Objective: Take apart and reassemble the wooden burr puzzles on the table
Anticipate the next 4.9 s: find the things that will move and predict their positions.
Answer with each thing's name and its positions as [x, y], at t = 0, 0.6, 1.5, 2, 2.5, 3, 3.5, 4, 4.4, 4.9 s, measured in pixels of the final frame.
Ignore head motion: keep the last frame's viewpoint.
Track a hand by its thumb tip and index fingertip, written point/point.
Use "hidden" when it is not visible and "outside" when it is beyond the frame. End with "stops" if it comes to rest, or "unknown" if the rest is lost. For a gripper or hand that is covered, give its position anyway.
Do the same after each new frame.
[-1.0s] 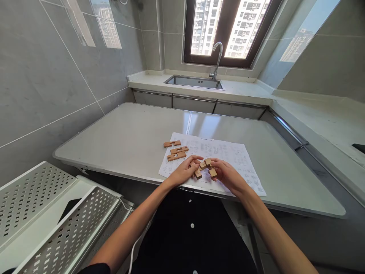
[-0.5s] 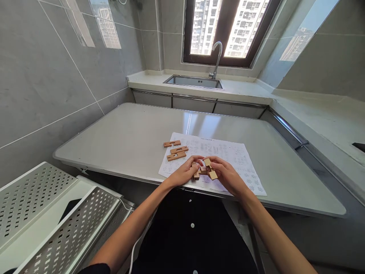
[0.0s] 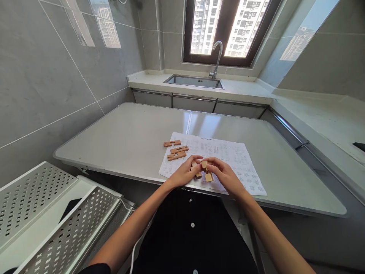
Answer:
notched wooden block: [207, 171] [207, 183] [210, 177] [219, 171] [213, 165] [211, 167] [209, 168] hidden hidden hidden
left hand: [203, 164]/[205, 159] [204, 167]/[208, 162] [209, 170]/[207, 165] [205, 163]/[204, 161] [206, 164]/[210, 162] [204, 163]/[208, 162] [204, 163]/[208, 162] [199, 160]/[204, 163] [211, 175]/[206, 162] [214, 182]/[209, 163]
right hand: [206, 165]/[202, 163] [204, 176]/[200, 174] [209, 170]/[206, 166] [220, 165]/[216, 161] [214, 169]/[213, 160] [210, 171]/[211, 165] [210, 171]/[210, 165] [207, 174]/[206, 168] [211, 169]/[212, 166] [213, 169]/[214, 169]

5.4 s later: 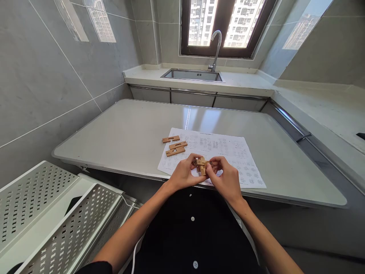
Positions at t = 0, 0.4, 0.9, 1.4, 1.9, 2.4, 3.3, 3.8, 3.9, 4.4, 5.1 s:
chunky wooden burr puzzle: [201, 166] [202, 165] [203, 165] [200, 166] [201, 165] [201, 166] [235, 150] [238, 143] stops
left hand: [208, 175]/[203, 162] [204, 175]/[203, 162] [204, 175]/[203, 161] [205, 176]/[202, 161] [208, 175]/[201, 159] [208, 183]/[203, 160] [206, 173]/[206, 165] [206, 171]/[207, 169] [206, 171]/[207, 168] [206, 169]/[206, 167] [204, 167]/[204, 166]
right hand: [208, 165]/[209, 163] [201, 169]/[206, 164] [202, 168]/[206, 164] [206, 166]/[206, 165] [211, 165]/[206, 161] [209, 166]/[204, 173] [239, 149]/[240, 154] [224, 162]/[224, 162] [222, 163]/[221, 164] [224, 161]/[224, 161] [223, 159]/[221, 160]

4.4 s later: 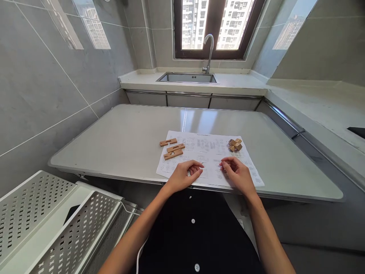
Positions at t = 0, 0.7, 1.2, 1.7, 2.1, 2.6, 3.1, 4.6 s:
flat slotted wooden slat: [176, 148] [176, 148] [176, 148] [176, 148] [173, 145] [172, 145] [175, 149] [161, 145]
left hand: [204, 171]/[204, 169] [202, 169]/[202, 168] [199, 168]/[200, 168] [179, 157]/[176, 138] [175, 153]/[175, 139] [173, 150]/[168, 138] [175, 151]/[170, 144] [170, 142]/[170, 142]
right hand: [222, 161]/[222, 162] [221, 160]/[219, 161] [219, 159]/[217, 161] [218, 159]/[215, 161] stops

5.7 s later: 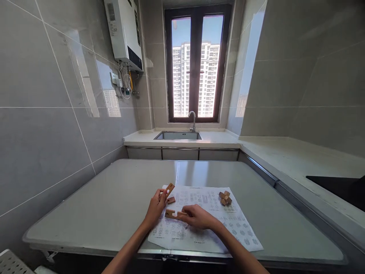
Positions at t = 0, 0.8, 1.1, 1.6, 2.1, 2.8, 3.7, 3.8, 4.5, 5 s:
flat slotted wooden slat: [167, 192] [177, 187] [178, 187] [181, 189] [183, 191] [188, 193] [189, 195] [189, 196] [190, 196] [195, 191]
flat slotted wooden slat: [176, 215] [184, 195] [184, 196] [185, 195] [185, 198] [187, 193] [186, 195] [186, 195] [187, 195] [193, 190]
left hand: [167, 191]/[168, 196] [178, 190]/[179, 186] [179, 193]/[181, 186] [180, 194]/[184, 185] [182, 196]/[187, 185] [187, 200]/[193, 187] [187, 202]/[193, 191] [188, 203]/[194, 192] [188, 202]/[192, 194] [173, 200]/[168, 198]
right hand: [179, 218]/[188, 221] [186, 196]/[191, 203] [187, 198]/[193, 205] [188, 199]/[193, 206] [188, 200]/[193, 207] [189, 198]/[194, 206] [188, 201]/[192, 207] [188, 201]/[192, 207] [189, 199]/[193, 206] [194, 193]/[196, 201]

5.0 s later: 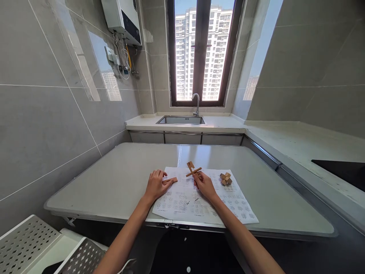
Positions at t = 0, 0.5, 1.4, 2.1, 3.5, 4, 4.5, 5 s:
flat slotted wooden slat: [194, 172] [190, 175] [186, 178] [184, 181] [190, 174] [187, 175] [187, 175] [210, 169]
flat slotted wooden slat: [170, 181] [169, 175] [185, 170] [187, 173] [183, 172] [182, 172] [184, 172] [212, 170]
flat slotted wooden slat: [192, 169] [188, 173] [189, 179] [189, 179] [192, 178] [190, 178] [189, 176] [211, 171]
left hand: [173, 180]/[168, 178] [171, 177]/[170, 179] [185, 171]/[188, 173] [184, 171]/[184, 174] [188, 176]/[179, 168] [185, 175]/[178, 171] [182, 172]/[179, 169] [165, 167]/[166, 169]
right hand: [193, 173]/[195, 181] [191, 176]/[191, 181] [189, 180]/[188, 183] [188, 181]/[188, 183] [192, 179]/[192, 183] [191, 180]/[192, 184] [190, 179]/[194, 182] [207, 168]/[209, 171]

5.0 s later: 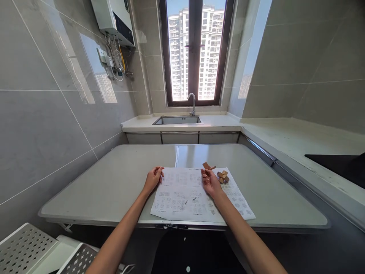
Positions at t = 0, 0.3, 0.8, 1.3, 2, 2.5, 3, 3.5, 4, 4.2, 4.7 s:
left hand: [162, 168]/[164, 170] [160, 171]/[161, 173] [164, 177]/[162, 181] stops
right hand: [205, 167]/[207, 171] [198, 169]/[200, 174] [187, 183]/[191, 189] stops

